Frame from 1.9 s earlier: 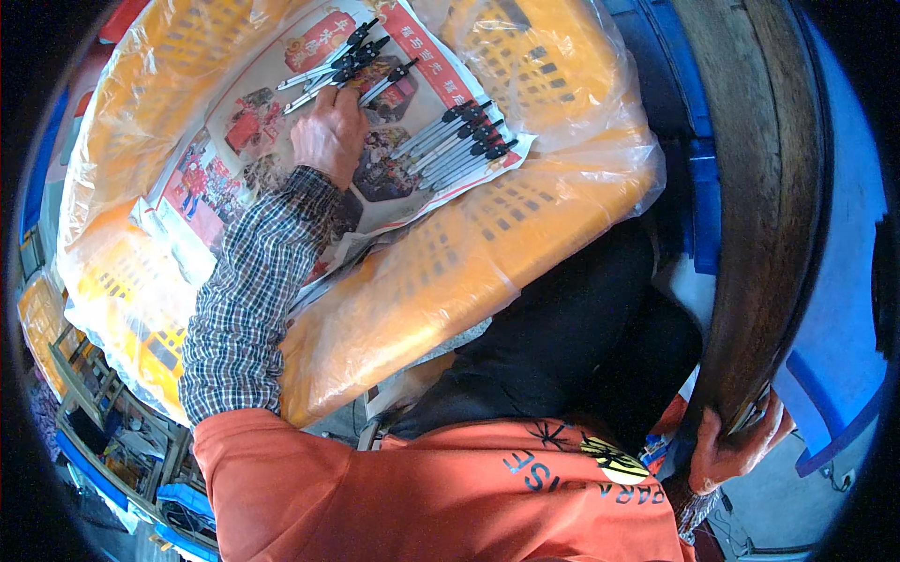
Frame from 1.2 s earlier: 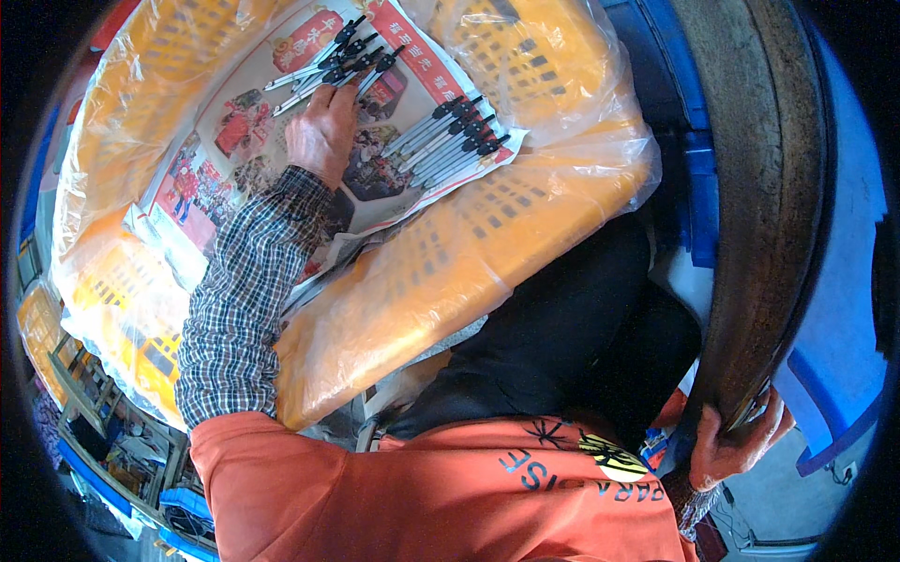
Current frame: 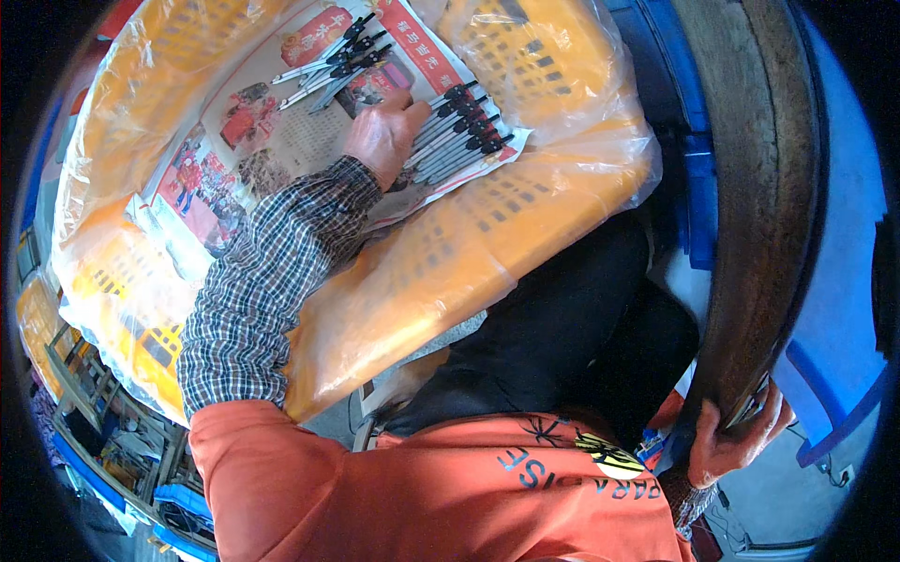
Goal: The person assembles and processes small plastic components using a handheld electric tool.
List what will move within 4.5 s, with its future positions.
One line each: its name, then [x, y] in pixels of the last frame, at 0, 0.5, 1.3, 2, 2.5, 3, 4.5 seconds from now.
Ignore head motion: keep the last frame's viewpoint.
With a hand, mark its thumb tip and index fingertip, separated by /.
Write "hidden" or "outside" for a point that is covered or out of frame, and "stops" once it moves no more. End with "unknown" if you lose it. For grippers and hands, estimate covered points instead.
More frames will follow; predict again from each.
silver drawing compass with black head: [323, 80] [329, 72] [400, 91] [425, 95] [427, 96] [420, 103] [420, 103]
silver drawing compass with black head: [345, 80] [345, 80] [345, 80] [345, 80] [345, 80] [356, 75] [393, 76]
left hand: [409, 125]/[420, 113] [320, 95]/[324, 77] [368, 113]/[368, 95] [396, 114]/[397, 105] [395, 119]/[403, 107] [348, 97]/[346, 82] [365, 100]/[368, 80]

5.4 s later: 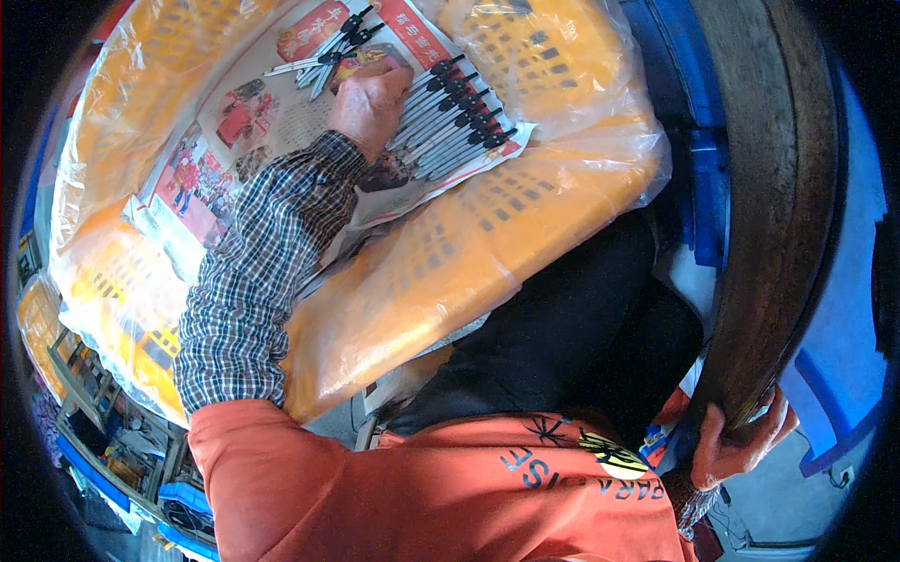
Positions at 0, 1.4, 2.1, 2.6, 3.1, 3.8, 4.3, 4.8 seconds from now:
silver drawing compass with black head: [308, 63] [386, 76] [405, 80] [399, 86] stops
silver drawing compass with black head: [337, 38] [337, 38] [337, 38] [337, 38] [331, 36] [413, 63] [415, 62] [406, 69]
left hand: [401, 91]/[406, 80] [357, 101]/[357, 86] [379, 98]/[382, 85] [338, 78]/[326, 67] [314, 59]/[309, 50] [383, 81]/[384, 67] [387, 77]/[390, 69] [330, 76]/[327, 67]

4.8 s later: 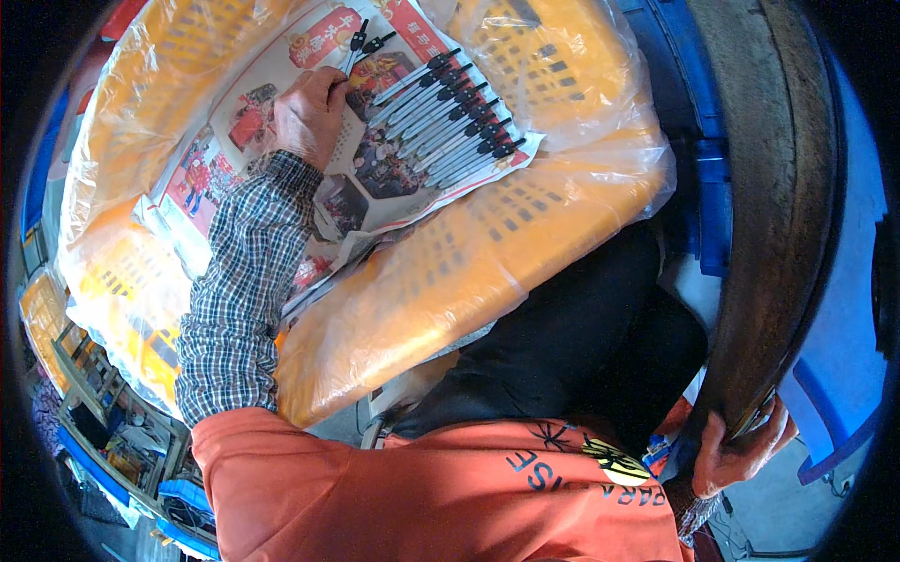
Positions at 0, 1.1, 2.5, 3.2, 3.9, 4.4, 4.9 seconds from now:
silver drawing compass with black head: [350, 56] [352, 55] [396, 80] [396, 80] [396, 80] [396, 80] hidden
silver drawing compass with black head: [361, 55] [361, 55] [359, 57] [359, 57] [401, 60] [410, 55] [410, 58]
left hand: [341, 83]/[338, 73] [344, 82]/[333, 75] [333, 81]/[330, 68] [334, 78]/[333, 65] [368, 79]/[378, 60] [376, 73]/[395, 53] [378, 78]/[398, 59]

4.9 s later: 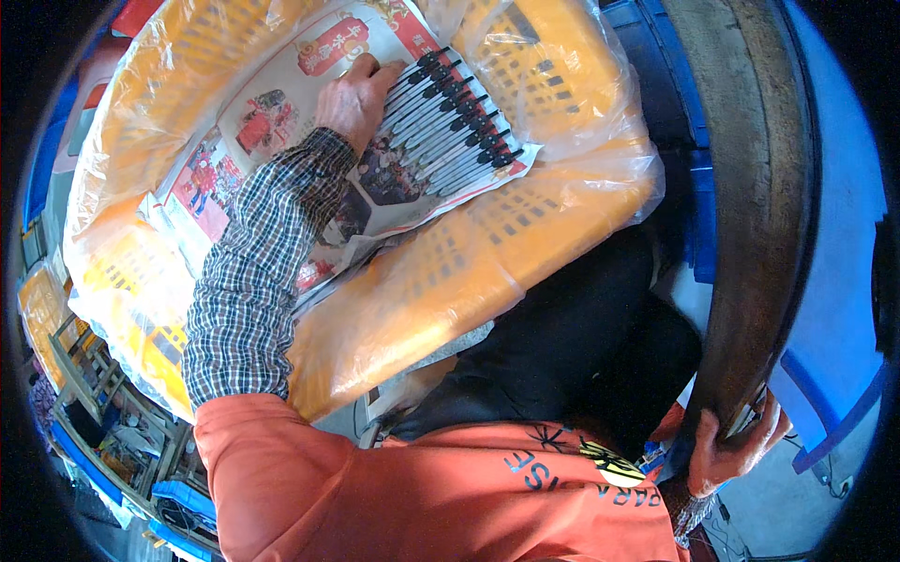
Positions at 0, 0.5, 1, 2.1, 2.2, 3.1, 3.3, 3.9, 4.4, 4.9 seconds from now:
left hand: [382, 87]/[401, 69] [329, 111]/[342, 77] [361, 118]/[366, 89] [352, 99]/[357, 78] [349, 97]/[354, 76] [332, 211]/[333, 177] [340, 218]/[332, 170] [342, 215]/[322, 163] unknown
right hand: [716, 410]/[773, 391] [713, 406]/[770, 384] [717, 397]/[775, 365] [718, 396]/[775, 369] [719, 396]/[778, 368] [716, 389]/[772, 369] [718, 392]/[773, 371] [720, 390]/[779, 367] stops

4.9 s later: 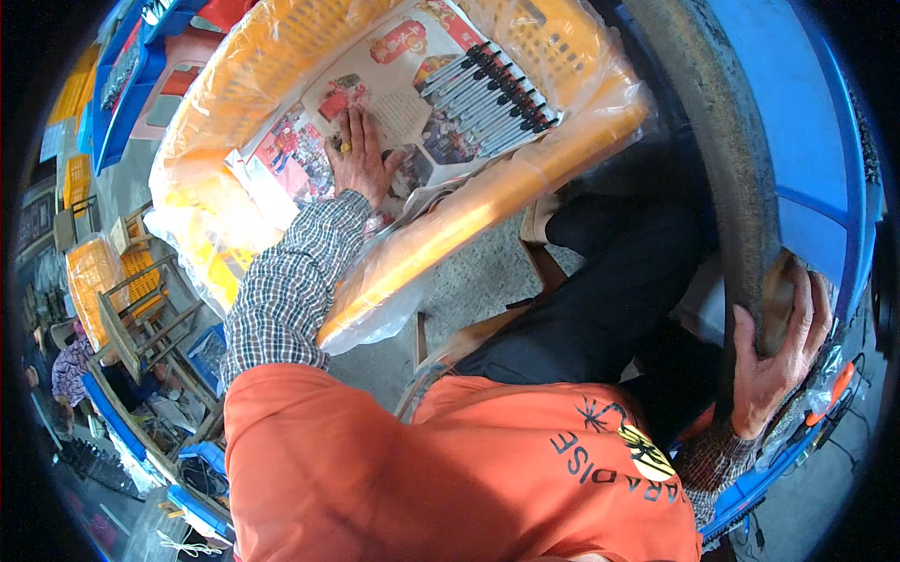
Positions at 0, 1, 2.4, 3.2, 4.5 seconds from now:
right hand: [753, 309]/[800, 265] [752, 301]/[799, 254] [751, 297]/[797, 250] [748, 298]/[795, 250] [747, 288]/[791, 246]

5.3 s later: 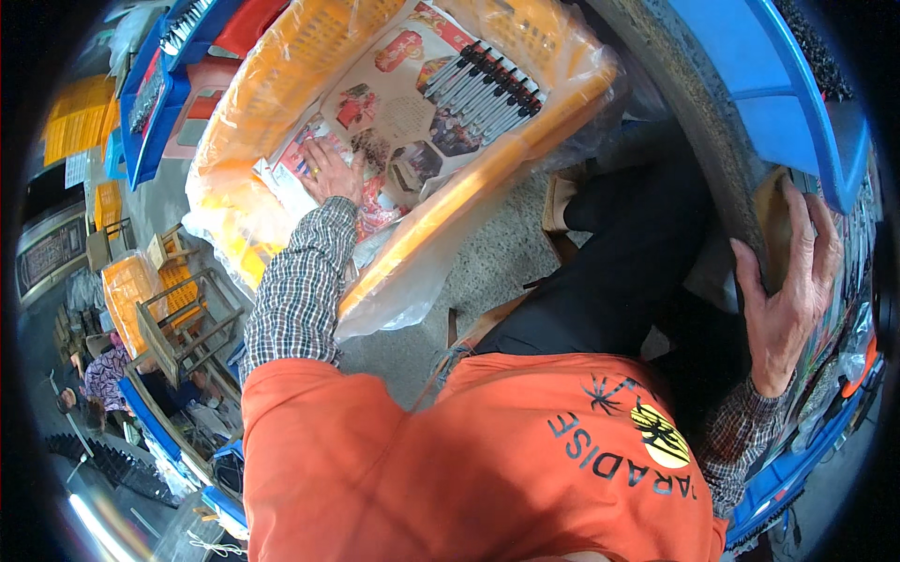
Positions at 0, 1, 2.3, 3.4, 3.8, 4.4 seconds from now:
left hand: [360, 153]/[319, 138] [382, 191]/[336, 164] [373, 229]/[343, 193] [354, 256]/[358, 243] [355, 250]/[358, 247] [359, 250]/[361, 246]
right hand: [758, 244]/[790, 189] [753, 239]/[788, 185] [751, 240]/[784, 189] [765, 255]/[797, 197] [761, 264]/[800, 215] [763, 259]/[804, 221]

